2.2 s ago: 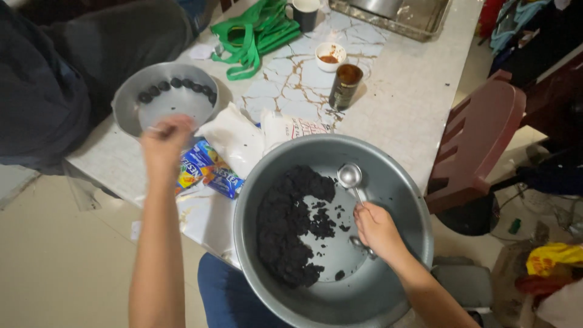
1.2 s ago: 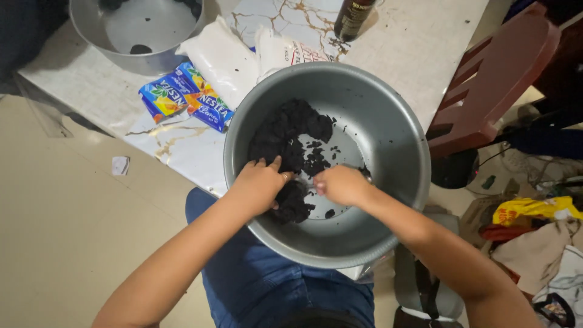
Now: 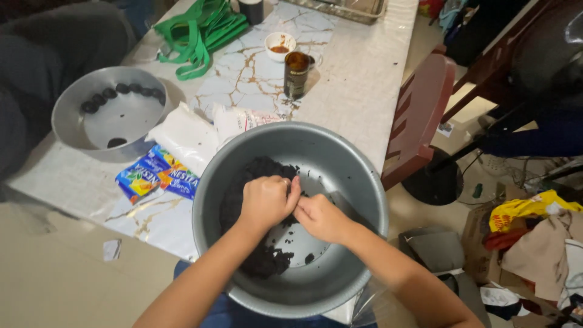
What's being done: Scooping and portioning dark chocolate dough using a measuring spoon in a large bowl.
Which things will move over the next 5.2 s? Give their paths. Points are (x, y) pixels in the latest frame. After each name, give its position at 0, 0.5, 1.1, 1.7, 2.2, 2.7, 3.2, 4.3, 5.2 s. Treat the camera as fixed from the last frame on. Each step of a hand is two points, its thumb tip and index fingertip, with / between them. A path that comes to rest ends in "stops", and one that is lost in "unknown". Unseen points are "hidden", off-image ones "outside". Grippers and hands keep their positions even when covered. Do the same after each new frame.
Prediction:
metal measuring spoon set: (299, 193) (300, 195) (281, 210) (301, 196) (302, 196) (294, 205) (290, 216) (293, 208) (310, 185)
scooped dark chocolate dough portion: hidden hidden hidden (291, 188) (291, 187) hidden hidden hidden (297, 169)
left hand: (298, 182)/(284, 194) (294, 179)/(282, 196) (279, 167)/(272, 183) (280, 175)/(275, 167) (283, 191)/(271, 187) (291, 170)/(283, 160) (289, 169)/(284, 158) (278, 159)/(282, 150) (283, 196)/(263, 179)
right hand: (296, 210)/(299, 215) (295, 211)/(297, 215) (291, 218)/(300, 223) (308, 201)/(310, 211) (307, 201)/(309, 210) (293, 211)/(296, 219) (287, 235)/(291, 224) (301, 230)/(298, 222) (307, 217)/(317, 205)

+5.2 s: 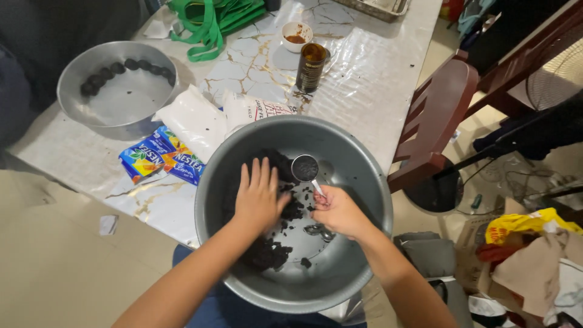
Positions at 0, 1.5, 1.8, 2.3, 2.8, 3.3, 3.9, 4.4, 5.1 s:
metal measuring spoon set: (316, 185) (310, 185) (323, 181) (324, 182) (319, 184) (314, 185) (313, 185) (314, 183) (270, 215)
scooped dark chocolate dough portion: (305, 168) (302, 170) (317, 165) (318, 166) (309, 163) (257, 140) (172, 146) (151, 129) (118, 105)
left hand: (288, 194)/(270, 174) (264, 146)/(262, 147) (291, 206)/(281, 174) (284, 181)/(280, 167) (317, 175)/(313, 178) (269, 143)/(263, 127) (179, 132)/(188, 137) (140, 105)/(139, 98) (237, 167)/(242, 161)
right hand: (311, 216)/(322, 205) (313, 214)/(318, 209) (319, 208)/(328, 204) (320, 209)/(330, 204) (310, 215)/(324, 204) (311, 217)/(322, 205) (312, 217)/(324, 206) (310, 207)/(317, 204) (278, 216)/(279, 218)

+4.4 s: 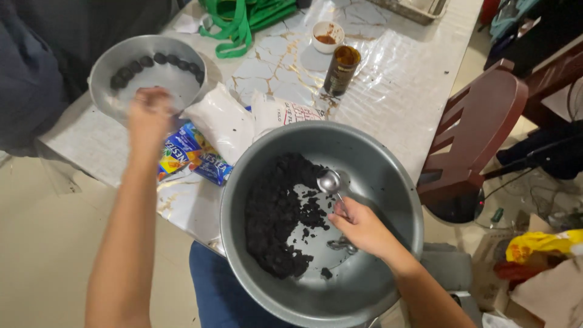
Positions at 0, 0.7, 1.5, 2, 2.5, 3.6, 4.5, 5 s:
metal measuring spoon set: (338, 195) (288, 223) (308, 214) (320, 210) (326, 214) (331, 217) (340, 215) (327, 216)
scooped dark chocolate dough portion: (178, 130) (147, 102) stops
left hand: (166, 104)/(165, 96) (263, 176)/(267, 169) (283, 178)/(288, 180) (319, 191)/(315, 186) (327, 161)/(331, 137) (318, 190)/(331, 176) (349, 231)/(354, 190) (334, 172)/(334, 154)
right hand: (332, 219)/(340, 216) (296, 224)/(296, 226) (320, 221)/(319, 223) (327, 214)/(323, 219) (328, 224)/(327, 225) (339, 223)/(339, 235) (344, 218)/(346, 232) (334, 221)/(334, 235)

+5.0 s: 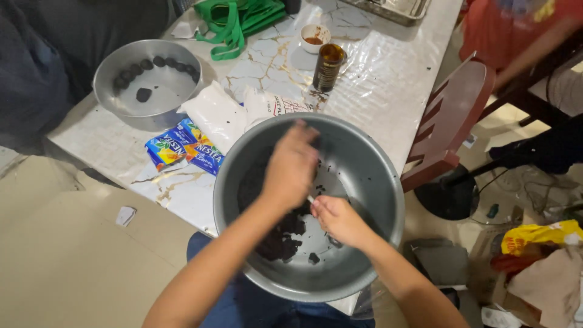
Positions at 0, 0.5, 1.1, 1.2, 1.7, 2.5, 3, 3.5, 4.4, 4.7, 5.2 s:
metal measuring spoon set: (311, 199) (300, 211) (312, 203) (311, 201) (310, 200) (313, 207) (309, 205) (314, 198) (309, 210) (289, 236) (325, 189)
scooped dark chocolate dough portion: hidden (286, 202) (292, 192) (293, 191) (298, 183) hidden hidden (305, 184) (281, 218) (273, 229) (319, 172)
left hand: (310, 152)/(311, 138) (276, 137)/(289, 149) (319, 150)/(325, 156) (316, 146)/(323, 152) (276, 146)/(282, 156) (327, 165)/(325, 143) (320, 156)/(321, 144) (281, 138)/(288, 143) (324, 175)/(319, 176) (304, 133)/(295, 143) (292, 166)/(283, 180)
right hand: (317, 202)/(317, 215) (310, 215)/(313, 226) (310, 208)/(312, 214) (309, 208)/(313, 215) (313, 213)/(316, 224) (313, 216)/(313, 223) (308, 222)/(317, 227) (317, 209)/(322, 219) (314, 240)/(314, 229) (313, 255)/(311, 246) (322, 224)/(332, 213)

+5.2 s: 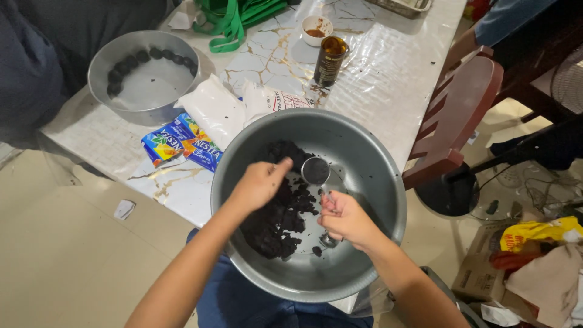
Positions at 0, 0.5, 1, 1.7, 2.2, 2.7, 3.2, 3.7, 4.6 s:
metal measuring spoon set: (322, 187) (316, 194) (316, 196) (314, 200) (315, 199) (317, 196) (309, 198) (285, 214) (302, 199)
scooped dark chocolate dough portion: (315, 170) (306, 177) (305, 176) (273, 160) (255, 151) (157, 85) stops
left hand: (288, 163)/(279, 178) (313, 190)/(315, 191) (297, 182)/(299, 157) (260, 168)/(261, 160) (246, 150)/(252, 142) (128, 59)/(130, 59) (257, 209)/(266, 205) (264, 193)/(267, 187) (305, 162)/(294, 179)
right hand: (319, 223)/(328, 212) (318, 230)/(325, 217) (315, 232)/(326, 217) (320, 234)/(327, 218) (320, 231)/(328, 217) (321, 228)/(329, 215) (317, 202)/(320, 202) (293, 213)/(296, 218) (303, 207)/(312, 214)

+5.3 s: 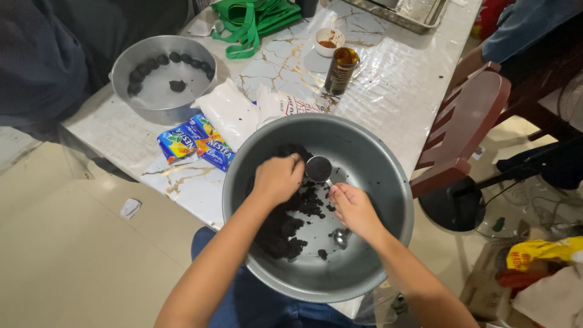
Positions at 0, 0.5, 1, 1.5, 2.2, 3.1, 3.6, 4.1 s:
metal measuring spoon set: (328, 181) (322, 188) (313, 206) (311, 200) (313, 207) (316, 201) (322, 197) (317, 198)
scooped dark chocolate dough portion: (318, 169) (310, 177) hidden hidden hidden hidden hidden (304, 186)
left hand: (299, 168)/(298, 164) (299, 156)/(307, 144) (323, 168)/(322, 164) (320, 161)/(315, 160) (327, 164)/(323, 164) (325, 160)/(324, 158) (322, 155)/(320, 151) (282, 127)/(290, 134)
right hand: (333, 188)/(332, 202) (327, 194)/(326, 207) (313, 207)/(317, 213) (312, 206)/(322, 217) (310, 210)/(317, 220) (314, 207)/(322, 215) (324, 204)/(322, 213) (323, 207)/(325, 217)

